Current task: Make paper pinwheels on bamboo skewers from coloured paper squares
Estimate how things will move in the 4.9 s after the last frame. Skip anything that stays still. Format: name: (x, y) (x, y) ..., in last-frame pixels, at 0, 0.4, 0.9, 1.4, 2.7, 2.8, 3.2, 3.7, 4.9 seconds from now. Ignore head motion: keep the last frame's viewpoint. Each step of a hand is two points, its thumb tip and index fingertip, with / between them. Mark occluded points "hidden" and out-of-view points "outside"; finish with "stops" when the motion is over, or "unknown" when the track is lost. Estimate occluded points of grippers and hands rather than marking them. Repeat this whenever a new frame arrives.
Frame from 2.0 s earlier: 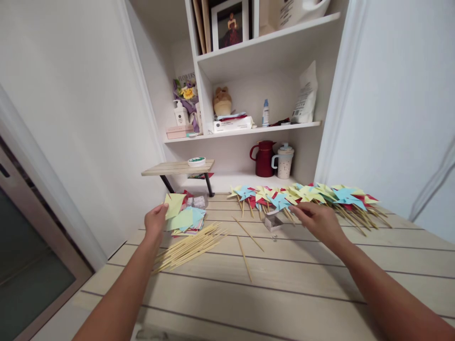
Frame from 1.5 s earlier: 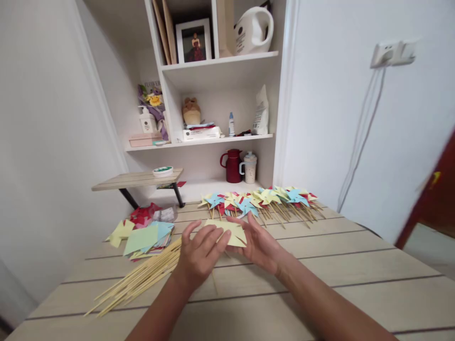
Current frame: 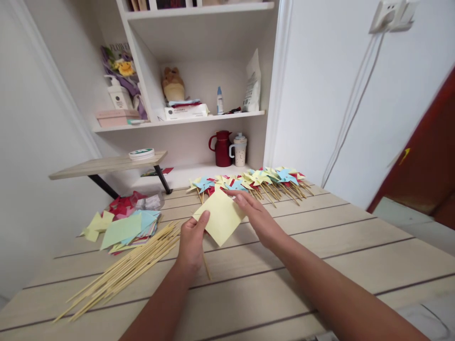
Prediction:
yellow paper square with diagonal cuts: (220, 216) (213, 212) (214, 210) (211, 213) (211, 212) (212, 211) (215, 211) (211, 212) (215, 217)
left hand: (211, 212)/(214, 213) (203, 209)/(207, 207) (205, 211)/(211, 206) (209, 212)/(211, 205) (205, 210)/(214, 204) (206, 210)/(216, 204) (212, 213)/(227, 212) (208, 211)/(219, 205) (225, 224)/(235, 227)
right hand: (237, 196)/(227, 194) (222, 216)/(225, 199) (228, 212)/(231, 190) (228, 215)/(231, 188) (225, 221)/(217, 224) (222, 221)/(218, 223) (222, 222)/(221, 219) (226, 225)/(214, 219) (224, 216)/(226, 218)

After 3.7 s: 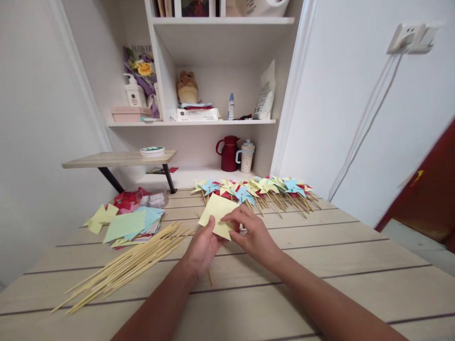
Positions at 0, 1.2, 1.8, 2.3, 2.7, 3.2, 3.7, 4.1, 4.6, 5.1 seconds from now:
yellow paper square with diagonal cuts: (218, 215) (222, 221) (230, 222) (234, 216) (235, 210) (230, 213) (231, 215) (227, 218) (227, 218) (230, 222)
left hand: (216, 214)/(226, 209) (232, 229)/(241, 233) (237, 234)/(245, 236) (233, 226)/(243, 234) (222, 217)/(220, 207) (217, 219)/(218, 221) (223, 219)/(225, 212) (220, 219)/(219, 221) (219, 218)/(218, 223) (222, 219)/(225, 224)
right hand: (233, 230)/(221, 222) (231, 221)/(233, 223) (234, 229)/(233, 198) (236, 217)/(235, 214) (238, 211)/(234, 203) (233, 217)/(229, 209) (234, 216)/(230, 210) (228, 226)/(223, 215) (225, 228)/(223, 216) (236, 209)/(228, 215)

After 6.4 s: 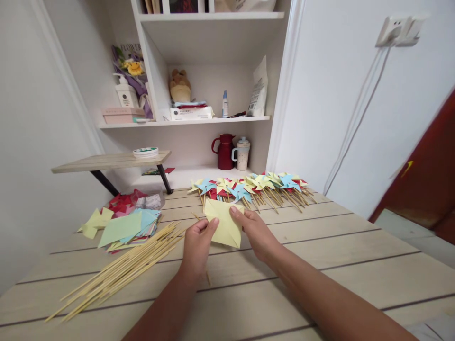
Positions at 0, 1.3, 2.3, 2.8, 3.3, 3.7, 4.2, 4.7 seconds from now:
yellow paper square with diagonal cuts: (224, 223) (210, 218) (217, 216) (218, 216) (218, 216) (227, 222) (225, 217) (230, 212)
left hand: (221, 220)/(222, 218) (206, 214)/(209, 211) (215, 219)/(219, 217) (219, 220)/(220, 217) (219, 222)/(220, 225) (221, 226)/(225, 230) (221, 220)/(222, 223) (226, 222)/(226, 210)
right hand: (231, 207)/(222, 220) (226, 228)/(213, 223) (223, 225)/(226, 230) (224, 224)/(227, 229) (224, 222)/(226, 221) (225, 226)/(228, 218) (226, 225)/(224, 221) (232, 213)/(226, 211)

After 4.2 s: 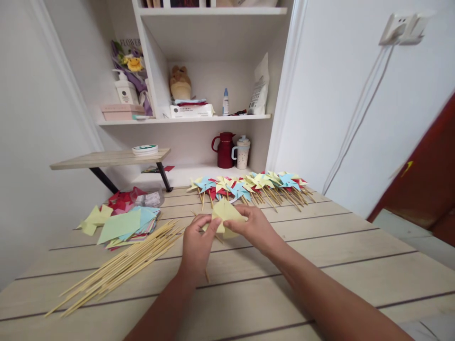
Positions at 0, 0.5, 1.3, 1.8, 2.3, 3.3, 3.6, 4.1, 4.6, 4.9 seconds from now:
yellow paper square with diagonal cuts: (225, 215) (230, 210) (222, 217) (214, 217) (215, 219) (217, 219) (219, 220) (220, 220) (222, 220) (221, 224)
left hand: (220, 218)/(221, 222) (226, 220)/(225, 209) (223, 219)/(221, 214) (211, 214)/(213, 211) (215, 218)/(217, 215) (221, 220)/(220, 219) (222, 221)/(220, 220) (224, 222)/(221, 223) (219, 224)/(219, 232) (219, 224)/(220, 232)
right hand: (225, 223)/(223, 219) (231, 211)/(226, 209) (224, 219)/(222, 215) (228, 221)/(233, 209) (229, 229)/(221, 228) (223, 225)/(227, 230) (226, 226)/(231, 230) (227, 225)/(232, 230) (232, 214)/(230, 200) (227, 224)/(225, 220)

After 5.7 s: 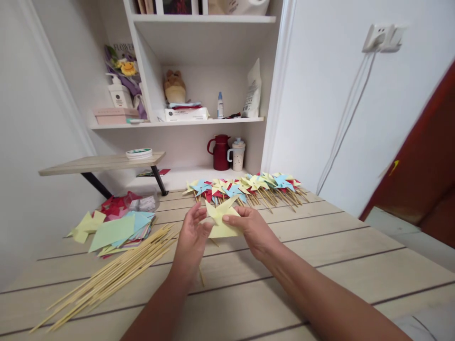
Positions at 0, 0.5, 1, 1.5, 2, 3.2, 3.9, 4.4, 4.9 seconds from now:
yellow paper square with diagonal cuts: (222, 218) (220, 223) (218, 223) (216, 225) (208, 223) (209, 225) (215, 224) (214, 225) (223, 233)
left hand: (210, 219)/(201, 203) (215, 220)/(218, 220) (218, 224)/(216, 230) (216, 224)/(214, 231) (205, 219)/(203, 227) (207, 221)/(211, 220) (216, 225)/(215, 232) (215, 225)/(212, 230) (223, 230)/(221, 236)
right hand: (223, 219)/(223, 217) (222, 221)/(223, 221) (219, 224)/(224, 226) (218, 225)/(223, 226) (225, 213)/(228, 212) (224, 229)/(217, 225) (219, 233)/(221, 234) (222, 228)/(224, 230) (225, 221)/(223, 200)

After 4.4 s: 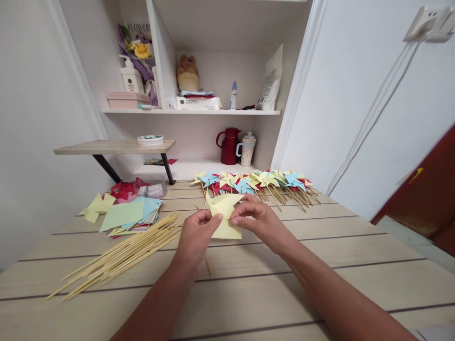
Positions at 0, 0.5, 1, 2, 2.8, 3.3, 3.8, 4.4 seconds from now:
yellow paper square with diagonal cuts: (225, 215) (233, 223) (236, 231) (236, 234) (238, 229) (237, 227) (236, 230) (229, 224)
left hand: (225, 215)/(221, 220) (233, 221)/(230, 227) (233, 224)/(230, 230) (235, 224)/(232, 231) (235, 224)/(231, 232) (236, 222)/(231, 228) (238, 224)/(232, 232) (229, 219)/(226, 219)
right hand: (232, 219)/(234, 221) (236, 212)/(235, 191) (241, 212)/(233, 215) (237, 214)/(230, 218) (240, 202)/(236, 205) (235, 216)/(234, 208) (233, 216)/(234, 214) (236, 210)/(231, 211)

